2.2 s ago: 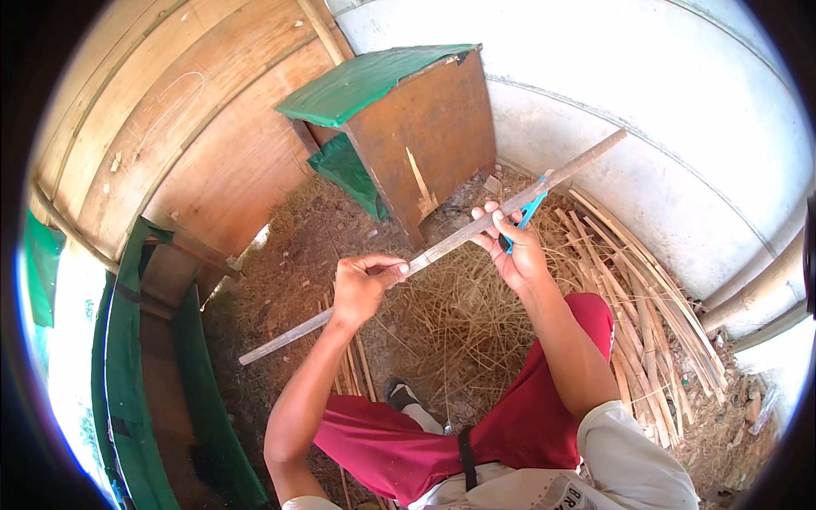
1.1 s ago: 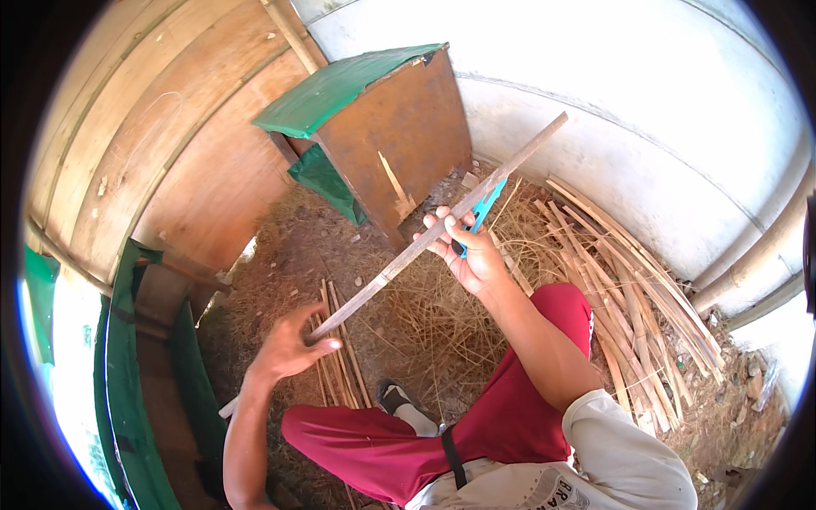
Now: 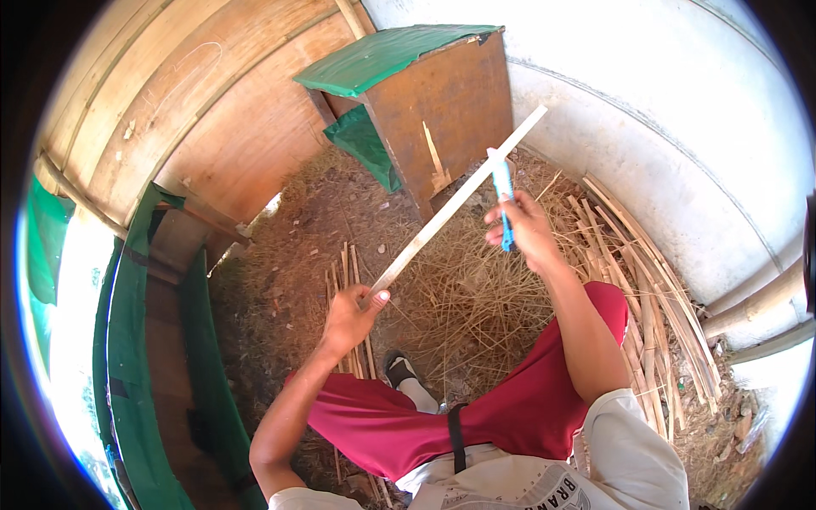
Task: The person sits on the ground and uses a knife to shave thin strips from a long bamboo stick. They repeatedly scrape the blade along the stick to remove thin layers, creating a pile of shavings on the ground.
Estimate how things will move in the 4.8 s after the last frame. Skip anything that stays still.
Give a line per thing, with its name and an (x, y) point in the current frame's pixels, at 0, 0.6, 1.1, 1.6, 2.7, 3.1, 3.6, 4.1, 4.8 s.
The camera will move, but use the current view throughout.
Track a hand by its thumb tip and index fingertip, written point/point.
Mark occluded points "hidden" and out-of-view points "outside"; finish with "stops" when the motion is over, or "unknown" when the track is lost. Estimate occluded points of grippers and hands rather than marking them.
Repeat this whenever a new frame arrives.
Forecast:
long flat bamboo strip: (389, 274) (414, 319) (413, 323) (410, 332) (404, 388) (407, 340) (404, 321) (412, 330) (410, 373)
blue utility knife: (504, 200) (459, 265) (445, 294) (441, 300) (514, 231) (501, 256) (444, 297) (439, 301) (469, 266)
left hand: (387, 294)/(372, 303) (401, 323)/(407, 346) (402, 331)/(409, 356) (401, 343)/(404, 370) (371, 433)/(374, 455) (393, 386)/(387, 394) (387, 353)/(401, 375) (398, 357)/(404, 382) (387, 415)/(388, 434)
right hand: (501, 198)/(497, 202) (461, 273)/(476, 278) (443, 298)/(454, 292) (440, 305)/(455, 299) (515, 235)/(528, 247) (503, 259)/(512, 253) (440, 301)/(452, 298) (433, 309)/(446, 297) (464, 265)/(479, 269)

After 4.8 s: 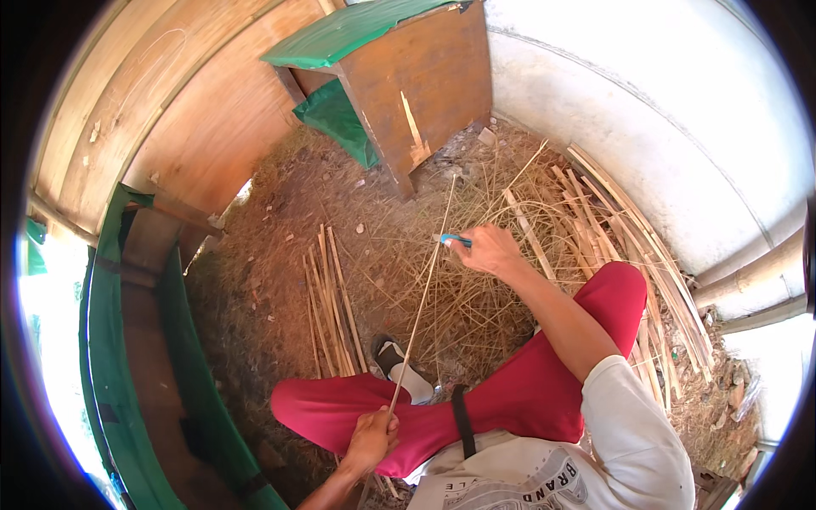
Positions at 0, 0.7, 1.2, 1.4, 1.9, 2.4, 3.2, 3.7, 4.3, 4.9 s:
long flat bamboo strip: (407, 361) (392, 402) (392, 334) (410, 318) (428, 297) (419, 299) (421, 285) (402, 288) (407, 293) (401, 327)
blue utility knife: (459, 241) (507, 212) (477, 217) (467, 228) (484, 213) (482, 216) (490, 214) (461, 207) (435, 277) (432, 275)
left hand: (387, 408)/(390, 429) (359, 460)/(369, 484) (375, 391)/(394, 411) (392, 384)/(410, 399) (407, 380)/(390, 357) (393, 373)/(377, 359) (389, 352)/(373, 340) (380, 338)/(392, 349) (394, 336)/(402, 355) (393, 359)/(399, 377)
right hand: (455, 240)/(469, 244) (502, 216)/(519, 226) (458, 220)/(471, 238) (443, 228)/(448, 242) (456, 206)/(461, 217) (454, 208)/(461, 220) (469, 194)/(470, 213) (457, 213)/(452, 215) (429, 284)/(450, 279) (426, 282)/(441, 274)

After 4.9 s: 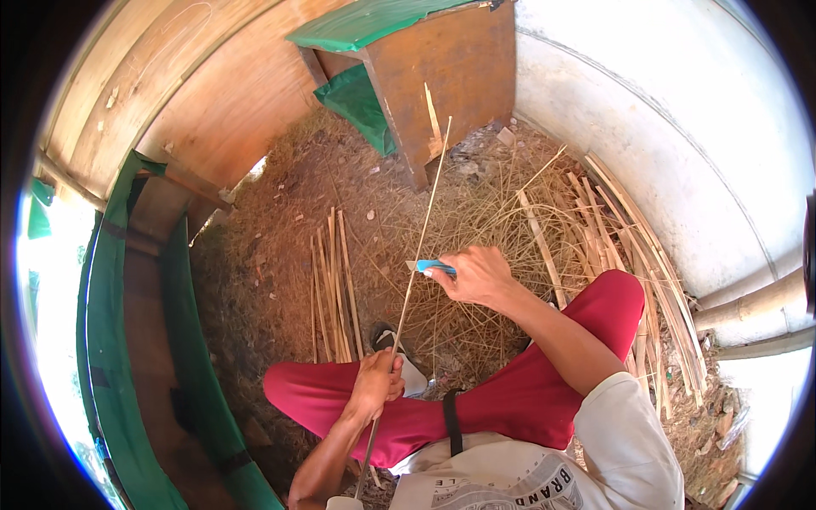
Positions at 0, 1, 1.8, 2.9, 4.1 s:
long flat bamboo strip: (403, 316) (407, 315) (408, 312) (393, 371) (419, 343)
blue utility knife: (439, 268) (453, 288) (439, 282) (501, 216) (479, 230)
left hand: (391, 348)/(395, 366) (388, 357)/(394, 375) (393, 353)/(399, 372) (359, 431)/(368, 450) (393, 397)/(399, 416)
right hand: (432, 274)/(448, 267) (446, 294)/(460, 295) (434, 288)/(446, 283) (496, 216)/(514, 233) (471, 234)/(486, 241)

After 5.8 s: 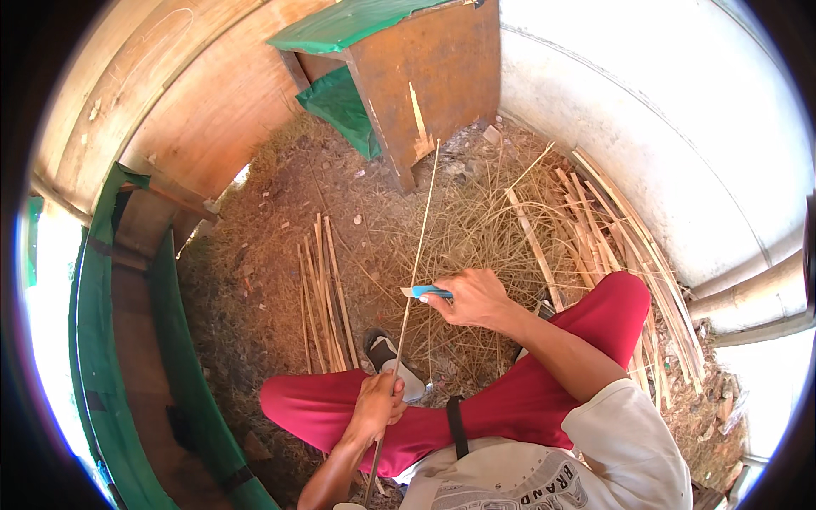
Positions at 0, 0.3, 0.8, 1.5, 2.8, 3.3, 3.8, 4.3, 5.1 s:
long flat bamboo strip: (403, 331) (407, 366) (401, 411) (392, 325) (418, 303) (414, 331) (411, 381) (389, 411) (376, 327)
blue utility knife: (433, 293) (453, 258) (479, 233) (470, 227) (448, 265) (447, 258) (464, 245) (499, 238) (484, 210)
left hand: (392, 373)/(398, 391) (389, 416)/(395, 433) (374, 464)/(381, 479) (375, 376)/(383, 394) (431, 345)/(413, 354) (412, 378)/(404, 379) (405, 435)/(397, 437) (361, 479)/(352, 479) (360, 435)/(336, 432)
right hand: (428, 293)/(443, 287) (446, 260)/(465, 261) (477, 233)/(493, 242) (466, 229)/(477, 240) (458, 267)/(463, 271) (463, 259)/(467, 265) (474, 245)/(478, 251) (508, 243)/(511, 242) (460, 199)/(457, 220)

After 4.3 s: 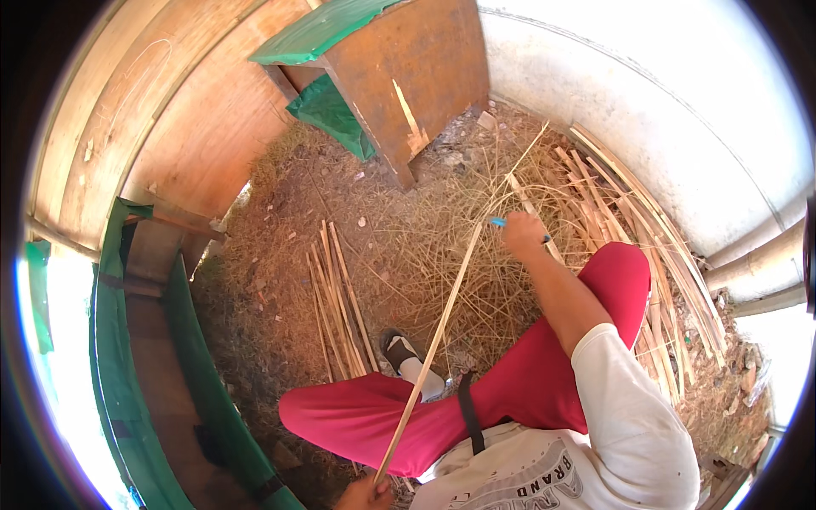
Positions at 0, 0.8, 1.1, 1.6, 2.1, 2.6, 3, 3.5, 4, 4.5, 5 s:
long flat bamboo strip: (408, 409) (385, 328) (398, 296) (388, 231) (382, 245) (376, 250) (368, 250) (377, 243) (396, 216) (420, 215) (424, 205)
blue utility knife: (506, 224) (483, 199) (502, 194) (518, 177) (514, 183) (503, 185) (498, 183) (504, 173) (536, 158) (544, 158) (543, 155)
left hand: (384, 479)/(375, 480) (378, 437)/(353, 435) (349, 380)/(341, 375) (302, 288)/(295, 285) (310, 280)/(301, 301) (299, 289)/(295, 310) (297, 293)/(293, 311) (311, 297)/(295, 289) (310, 290)/(309, 277) (333, 296)/(318, 281) (333, 292)/(322, 276)
right hand: (516, 228)/(519, 228) (456, 191)/(457, 213) (468, 175)/(474, 196) (489, 157)/(478, 163) (491, 160)/(484, 164) (487, 172)/(479, 171) (473, 164)/(460, 158) (479, 160)/(475, 171) (514, 131)/(511, 145) (533, 115)/(529, 141) (532, 112)/(522, 128)

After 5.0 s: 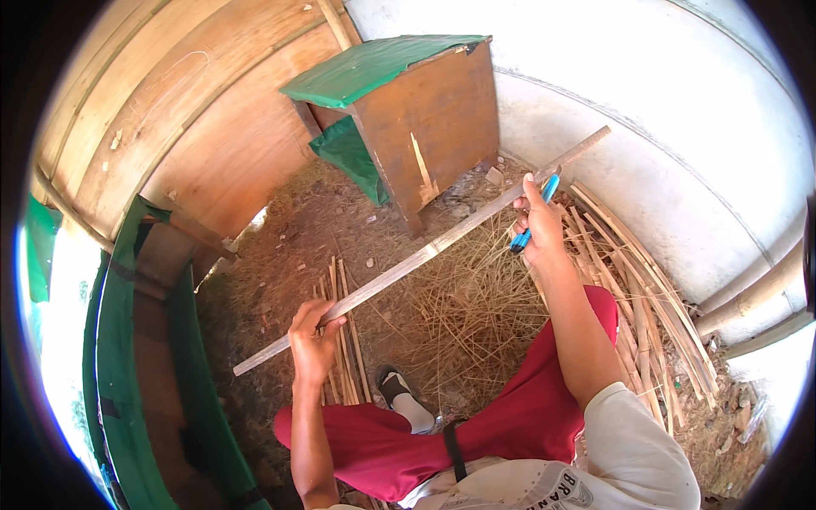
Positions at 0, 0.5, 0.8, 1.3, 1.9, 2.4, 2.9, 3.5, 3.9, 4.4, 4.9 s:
long flat bamboo strip: (428, 251) (416, 255) (415, 265) (410, 265) (404, 267) (410, 279) (400, 302) (406, 325) (411, 382) (384, 397) (408, 351)
blue utility knife: (535, 213) (528, 213) (526, 211) (522, 213) (517, 220) (512, 220) (460, 255) (436, 298) (469, 274) (471, 265) (438, 325)
left hand: (341, 320)/(333, 303) (331, 326)/(321, 309) (361, 318)/(339, 286) (368, 306)/(364, 286) (361, 305)/(359, 287) (371, 321)/(370, 311) (385, 338)/(396, 349) (400, 347)/(403, 359) (402, 407)/(402, 418) (370, 433)/(376, 445) (400, 368)/(410, 383)
right hand: (528, 175)/(519, 188) (505, 187)/(510, 196) (507, 188)/(511, 194) (505, 189)/(514, 197) (498, 192)/(505, 206) (484, 203)/(486, 210) (454, 263)/(463, 266) (449, 298)/(453, 301) (480, 275)/(485, 276) (481, 276)/(482, 277) (452, 324)/(454, 327)

